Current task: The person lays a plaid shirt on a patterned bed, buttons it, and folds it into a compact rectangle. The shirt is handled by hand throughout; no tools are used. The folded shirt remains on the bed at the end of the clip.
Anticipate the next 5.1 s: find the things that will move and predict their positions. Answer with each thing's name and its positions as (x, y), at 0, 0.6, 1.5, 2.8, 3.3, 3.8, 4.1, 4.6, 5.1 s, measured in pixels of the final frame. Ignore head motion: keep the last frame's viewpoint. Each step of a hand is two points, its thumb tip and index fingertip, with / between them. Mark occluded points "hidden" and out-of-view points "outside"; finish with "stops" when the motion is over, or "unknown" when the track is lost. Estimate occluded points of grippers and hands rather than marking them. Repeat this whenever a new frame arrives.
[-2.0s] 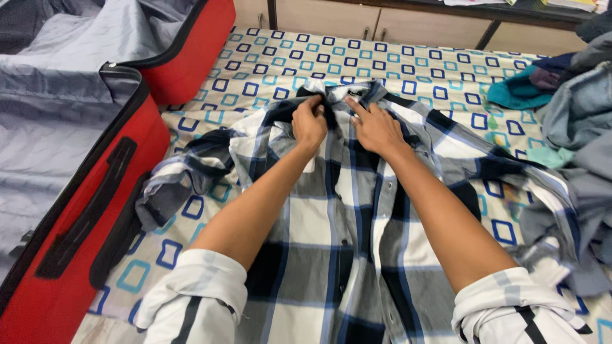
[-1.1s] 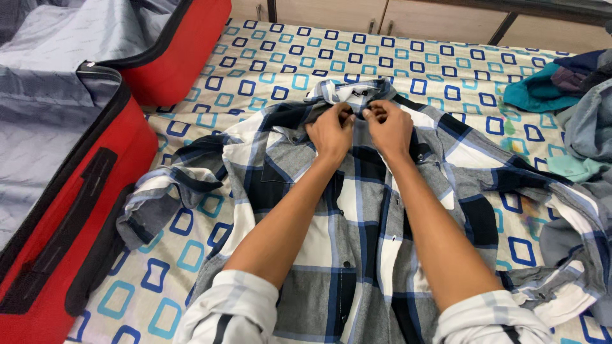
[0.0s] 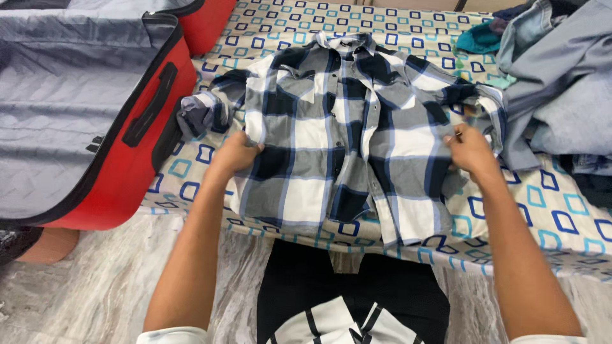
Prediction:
left hand: (264, 149)/(250, 145) (298, 103)/(287, 96) (319, 46)/(314, 41) (330, 38)/(324, 26) (332, 41)/(323, 31) (343, 50)/(334, 37) (341, 50)/(330, 41) (343, 53)/(332, 43) (345, 56)/(321, 32)
right hand: (444, 141)/(451, 140) (423, 109)/(426, 102) (354, 53)/(366, 42) (360, 49)/(376, 30) (356, 49)/(374, 38) (348, 48)/(364, 36) (345, 51)/(361, 40) (351, 52)/(362, 41) (347, 56)/(359, 44)

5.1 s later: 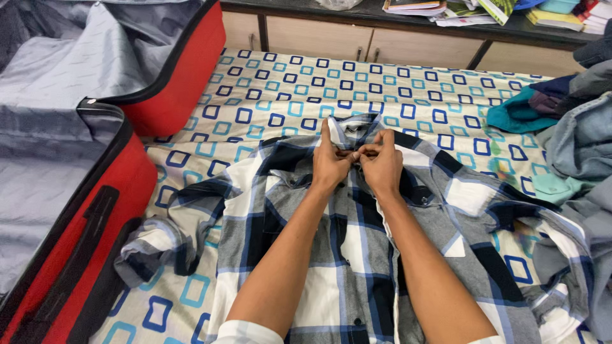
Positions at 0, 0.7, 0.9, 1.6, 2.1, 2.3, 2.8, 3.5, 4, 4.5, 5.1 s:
black, white and blue plaid shirt: (363, 252) (362, 250) (364, 252) (364, 251) (364, 256) (366, 264) (367, 267) (367, 259) stops
left hand: (356, 154)/(323, 120) (352, 152)/(328, 134) (349, 152)/(328, 134) (354, 159)/(345, 132) (336, 173)/(341, 168) (351, 202)/(343, 195) (347, 207)/(351, 204) (351, 171)/(343, 179) (345, 173)/(346, 172) (353, 176)/(352, 171) (350, 177)/(339, 153)
right hand: (358, 153)/(376, 142) (359, 153)/(368, 140) (358, 154)/(363, 147) (357, 145)/(368, 142) (353, 154)/(358, 158) (357, 183)/(365, 170) (371, 179)/(371, 172) (371, 176)/(391, 161) (368, 176)/(387, 161) (360, 173)/(380, 162) (360, 177)/(381, 162)

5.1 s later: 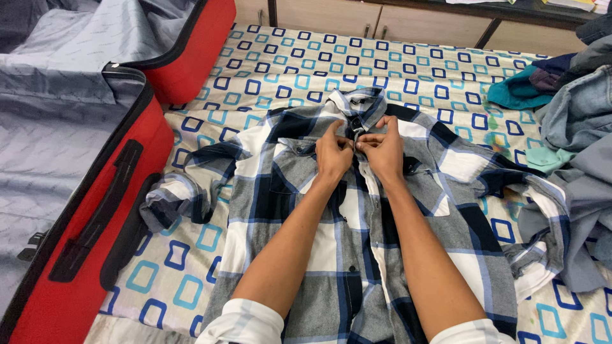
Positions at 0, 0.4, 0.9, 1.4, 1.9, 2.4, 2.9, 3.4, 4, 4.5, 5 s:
black, white and blue plaid shirt: (360, 212) (360, 213) (360, 211) (357, 228) (361, 230) (363, 227) (358, 223) (356, 224) (357, 222) stops
left hand: (350, 142)/(341, 120) (348, 143)/(328, 121) (353, 150)/(346, 115) (352, 203)/(335, 186) (335, 220)/(333, 215) (349, 182)/(348, 180) (346, 177)/(343, 173) (345, 177)/(346, 171) (347, 178)/(338, 149) (348, 177)/(326, 150) (351, 173)/(343, 146)
right hand: (359, 142)/(378, 128) (357, 145)/(375, 132) (368, 141)/(373, 133) (357, 180)/(375, 166) (385, 174)/(389, 170) (380, 179)/(382, 177) (358, 178)/(364, 174) (358, 174)/(361, 170) (362, 176)/(359, 171) (355, 179)/(358, 176) (358, 175)/(360, 170)

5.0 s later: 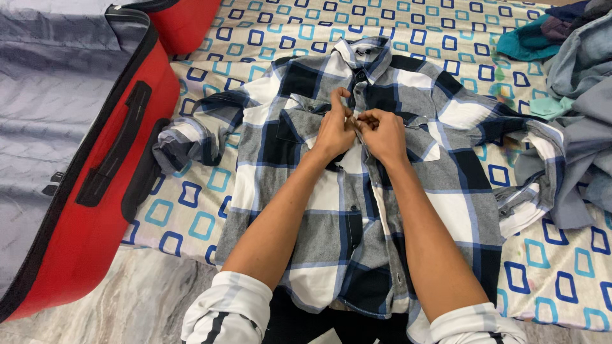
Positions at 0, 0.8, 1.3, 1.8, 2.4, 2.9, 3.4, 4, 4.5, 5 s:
black, white and blue plaid shirt: (358, 162) (361, 183) (367, 204) (364, 185) (363, 177) (363, 168) (364, 167) stops
left hand: (353, 120)/(346, 92) (355, 201)/(332, 186) (345, 211)/(329, 206) (343, 158)/(349, 155) (349, 154)/(346, 153) (358, 156)/(356, 155) (358, 154)/(357, 147) (356, 154)/(343, 112) (354, 153)/(358, 120) (358, 155)/(360, 123)
right hand: (360, 121)/(362, 116) (360, 132)/(374, 126) (411, 199)/(411, 185) (363, 176)/(373, 170) (371, 156)/(375, 156) (367, 152)/(371, 154) (372, 154)/(366, 150) (364, 158)/(369, 155) (370, 149)/(369, 149) (371, 149)/(372, 145)

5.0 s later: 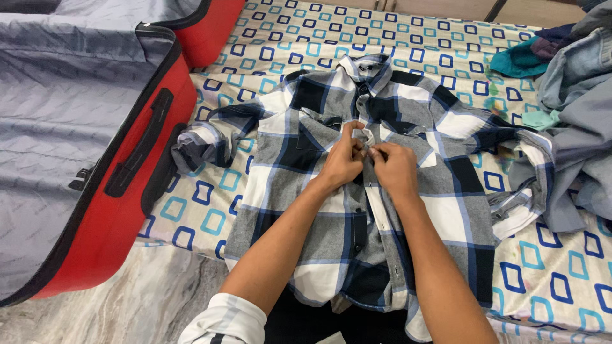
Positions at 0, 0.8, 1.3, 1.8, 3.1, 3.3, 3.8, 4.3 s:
black, white and blue plaid shirt: (365, 162) (367, 176) (365, 173) (364, 175) (365, 174) (366, 174) (364, 172) (361, 174)
left hand: (360, 156)/(362, 126) (359, 202)/(350, 197) (349, 186)/(354, 183) (360, 178)/(365, 175) (366, 178)/(354, 156) (364, 177)/(352, 156) (361, 173)/(335, 150) (362, 172)/(354, 158)
right hand: (372, 150)/(373, 147) (367, 196)/(388, 189) (368, 196)/(378, 194) (380, 183)/(379, 181) (378, 176)/(374, 178) (373, 184)/(376, 182) (369, 181)/(372, 178) (369, 176)/(366, 179)

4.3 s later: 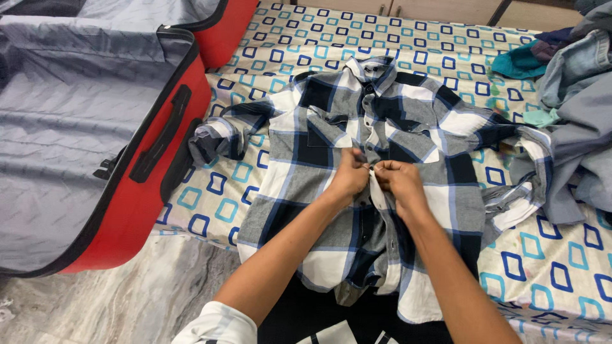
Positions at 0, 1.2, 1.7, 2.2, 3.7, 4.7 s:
black, white and blue plaid shirt: (369, 164) (374, 158) (369, 162) (365, 122) (367, 148) (362, 156)
left hand: (370, 163)/(362, 150) (321, 105)/(322, 99) (319, 77)/(308, 66) (321, 35)/outside (340, 213)/(348, 196) (422, 281)/(415, 224)
right hand: (376, 165)/(374, 168) (426, 120)/(425, 119) (438, 72)/(434, 63) (441, 37)/(451, 15) (389, 227)/(386, 208) (459, 211)/(458, 191)

